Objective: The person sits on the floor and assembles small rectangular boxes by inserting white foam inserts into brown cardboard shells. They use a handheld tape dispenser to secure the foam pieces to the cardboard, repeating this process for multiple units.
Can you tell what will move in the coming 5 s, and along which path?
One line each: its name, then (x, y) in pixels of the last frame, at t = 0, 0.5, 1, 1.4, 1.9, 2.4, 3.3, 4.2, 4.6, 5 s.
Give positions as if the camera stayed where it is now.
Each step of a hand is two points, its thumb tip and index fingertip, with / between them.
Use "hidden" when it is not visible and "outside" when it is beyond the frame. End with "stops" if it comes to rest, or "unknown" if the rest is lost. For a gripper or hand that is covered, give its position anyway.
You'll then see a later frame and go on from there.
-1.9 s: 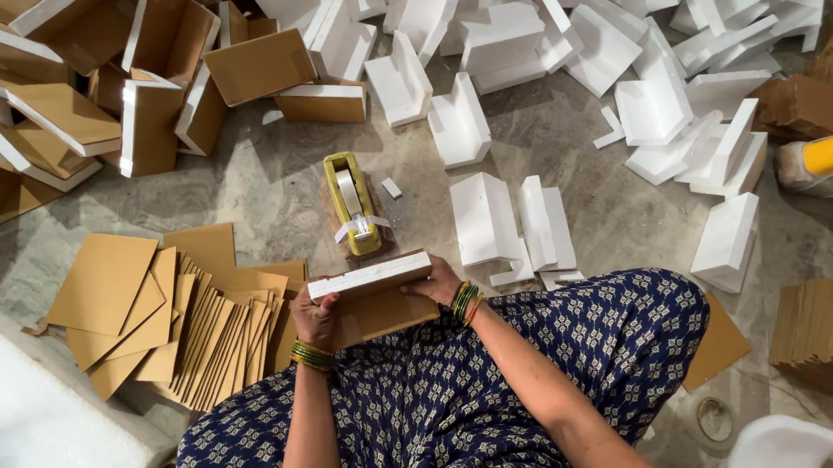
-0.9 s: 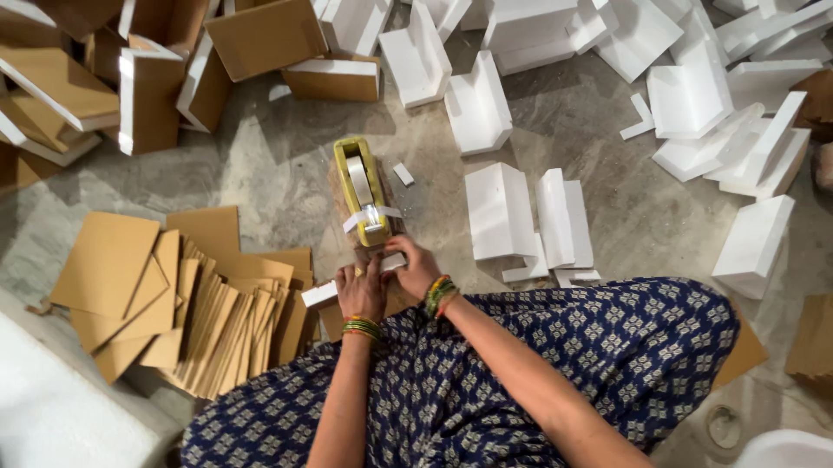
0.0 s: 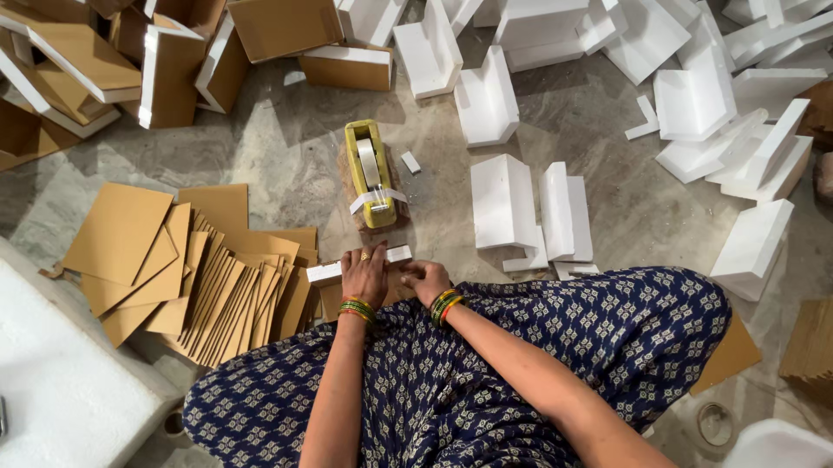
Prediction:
foam corner piece with brown cardboard facing: (361, 279) (361, 282) (362, 278) (368, 281) (364, 275) (419, 264) stops
left hand: (386, 262)/(382, 244) (397, 267)/(378, 248) (391, 268)/(376, 247) (399, 267)/(383, 251) (396, 267)/(379, 244) (374, 265)/(365, 242) (375, 265)/(369, 246) (384, 270)/(376, 249) (385, 270)/(375, 248) (388, 270)/(364, 241)
right hand: (401, 279)/(403, 270) (416, 246)/(418, 243) (384, 228)/(387, 230) (388, 254)/(403, 242) (421, 258)/(402, 237) (461, 246)/(447, 231) (390, 297)/(390, 290) (388, 245)/(396, 241) (378, 237)/(387, 238) (396, 247)/(403, 244)

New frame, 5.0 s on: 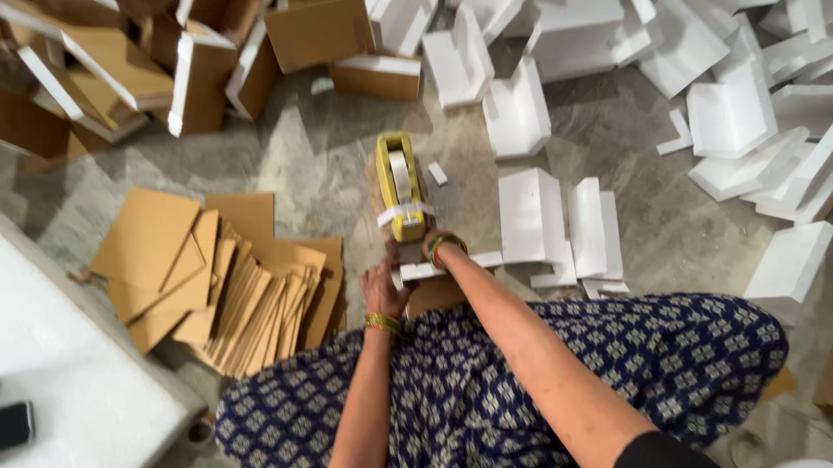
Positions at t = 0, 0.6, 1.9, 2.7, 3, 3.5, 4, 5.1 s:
white L-shaped foam insert: (531, 217) (531, 217) (531, 217) (479, 247) (478, 253) (474, 282) (466, 272) (403, 263)
creased brown cardboard sheet: hidden hidden hidden (291, 279) (247, 268) (362, 274) (406, 275) (409, 291)
left hand: (417, 284)/(394, 255) (410, 292)/(409, 270) (347, 287)/(331, 277) (314, 266)/(301, 266) (208, 278)/(215, 280) (315, 296)/(305, 282) (371, 299)/(361, 289) (377, 290)/(352, 260)
right hand: (422, 259)/(429, 257) (425, 272)/(436, 273) (499, 171)/(506, 119) (516, 251)/(524, 240) (516, 266)/(520, 247) (509, 290)/(511, 268) (463, 265)/(471, 252) (437, 273)/(444, 245)

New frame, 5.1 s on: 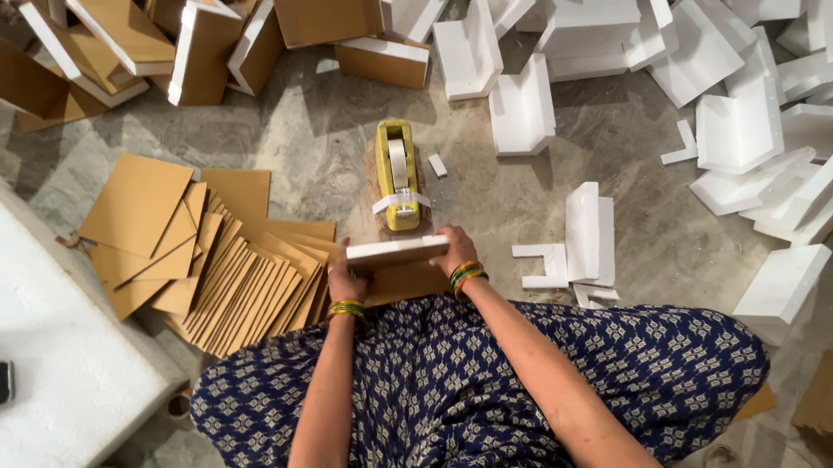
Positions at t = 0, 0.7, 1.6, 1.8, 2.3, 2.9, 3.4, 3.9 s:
white L-shaped foam insert: (397, 248) (391, 256) (418, 254) (417, 250) (418, 252) (379, 238) (372, 281) (382, 264)
creased brown cardboard sheet: (401, 277) (399, 282) (424, 281) (422, 277) (423, 280) (399, 278) (385, 310) (396, 295)
flat brown cardboard sheet: (137, 205) (137, 205) (131, 193) (123, 179) (84, 140) (306, 271) (345, 263) (340, 247)
flat brown cardboard sheet: hidden hidden hidden hidden (174, 180) (196, 188) stops
left hand: (369, 273)/(347, 241) (367, 275)/(356, 257) (189, 219)/(153, 208) (213, 178)/(185, 166) (146, 187)/(110, 164) (311, 280)/(292, 259) (305, 286)/(335, 260) (327, 301)/(332, 254)
right hand: (431, 261)/(440, 233) (431, 263)/(423, 242) (457, 268)/(457, 247) (456, 266)/(458, 247) (458, 268)/(458, 250) (432, 275)/(434, 252) (429, 278)/(417, 258) (437, 278)/(434, 254)

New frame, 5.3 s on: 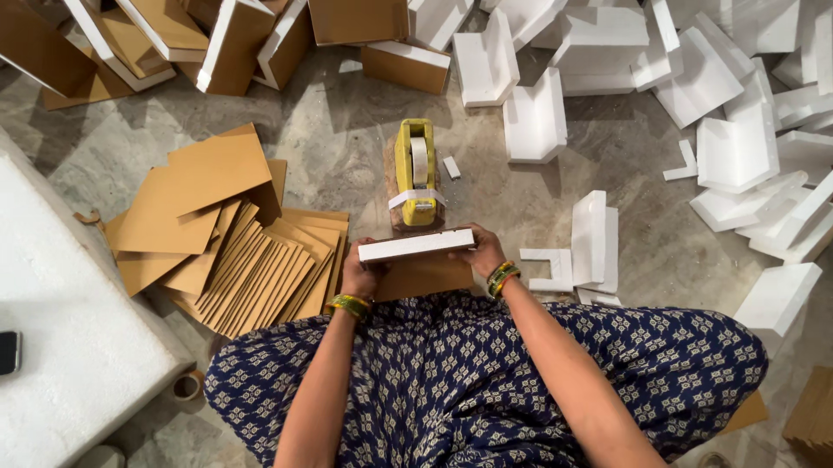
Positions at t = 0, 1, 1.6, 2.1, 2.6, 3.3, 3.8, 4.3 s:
white L-shaped foam insert: (416, 244) (387, 252) (386, 260) (384, 257) (388, 261) (423, 247) (435, 250) (430, 250)
creased brown cardboard sheet: (420, 274) (394, 278) (382, 288) (383, 284) (391, 286) (423, 274) (445, 277) (437, 277)
left hand: (386, 263)/(378, 248) (422, 253)/(414, 230) (417, 264)/(413, 240) (422, 268)/(406, 242) (427, 268)/(408, 247) (454, 254)/(445, 235) (412, 264)/(406, 243) (410, 263)/(410, 241)
right hand: (449, 256)/(451, 235) (448, 222)/(448, 210) (431, 276)/(430, 269) (429, 273)/(443, 266) (420, 237)/(423, 239) (477, 252)/(460, 235) (458, 236)/(458, 212) (423, 221)/(426, 216)

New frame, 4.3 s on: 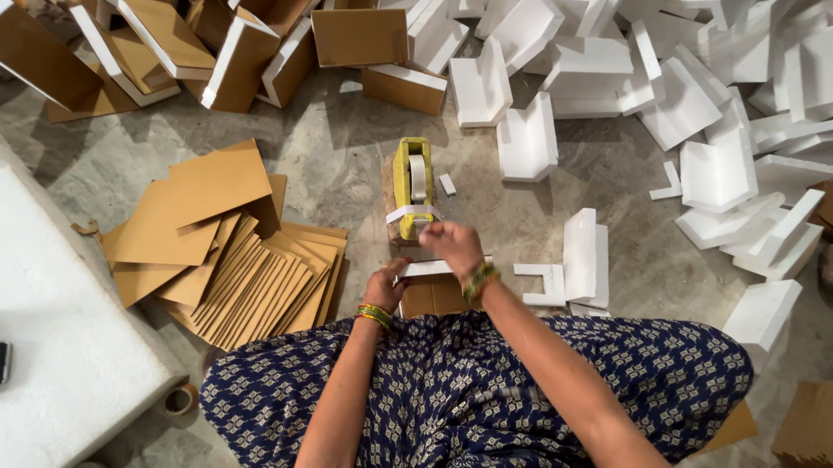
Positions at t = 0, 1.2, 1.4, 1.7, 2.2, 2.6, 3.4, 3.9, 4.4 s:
white L-shaped foam insert: (429, 269) (449, 268) (449, 272) (452, 273) (447, 267) (438, 228) (383, 263) stops
creased brown cardboard sheet: (436, 296) (446, 298) (440, 302) (440, 300) (434, 292) (431, 267) (378, 293) stops
left hand: (410, 282)/(410, 260) (418, 284)/(411, 264) (418, 283)/(409, 260) (423, 286)/(420, 260) (412, 277)/(402, 250) (400, 261)/(399, 238) (412, 267)/(410, 252) (419, 278)/(411, 255) (409, 270)/(410, 257)
right hand: (424, 241)/(426, 236) (416, 242)/(421, 247) (414, 255)/(421, 255) (415, 259)/(425, 262) (424, 281)/(419, 253) (447, 251)/(458, 230) (429, 280)/(428, 275) (423, 286)/(429, 281) (421, 246)/(425, 243)

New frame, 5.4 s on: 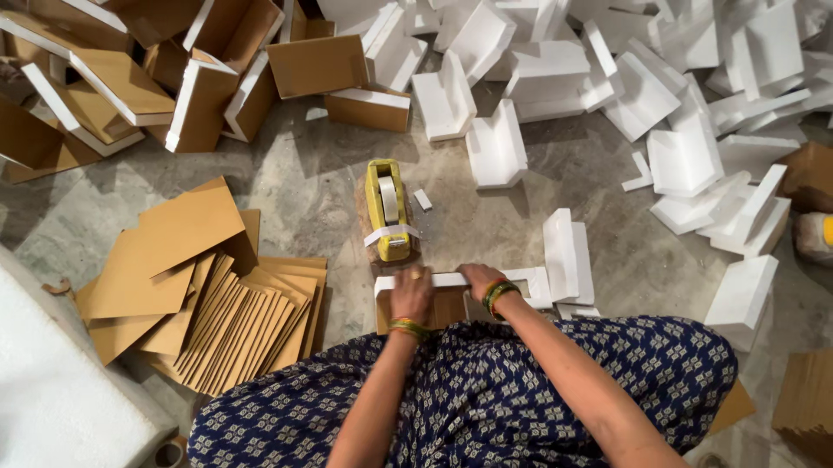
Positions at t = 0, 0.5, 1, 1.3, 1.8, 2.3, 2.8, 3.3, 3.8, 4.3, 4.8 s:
white L-shaped foam insert: (427, 281) (431, 283) (438, 283) (438, 286) (439, 282) (438, 289) (427, 290) (580, 300) hidden hidden hidden
flat brown cardboard sheet: (190, 225) (190, 225) (190, 225) (190, 225) (190, 225) (190, 225) (190, 225) (190, 225) (190, 225) (186, 210) (215, 190)
white L-shaped foam insert: (568, 256) (568, 256) (568, 256) (568, 256) (568, 256) (568, 256) (568, 256) (568, 256) (568, 256) (534, 224) (464, 282)
left hand: (425, 288)/(422, 269) (402, 299)/(400, 278) (399, 299)/(399, 279) (405, 306)/(398, 280) (403, 298)/(397, 279) (408, 300)/(390, 270) (413, 314)/(397, 290) (333, 283)/(317, 263) (236, 246)/(233, 237) (219, 237)/(231, 227) (241, 261)/(223, 254)
right hand: (473, 288)/(460, 274) (410, 228)/(413, 225) (410, 326)/(409, 316) (407, 309)/(408, 306) (405, 264)/(412, 260) (413, 274)/(419, 272) (442, 300)/(444, 283) (562, 238)/(569, 228) (519, 173)/(519, 156) (543, 248)/(546, 217) (472, 279)/(474, 253)

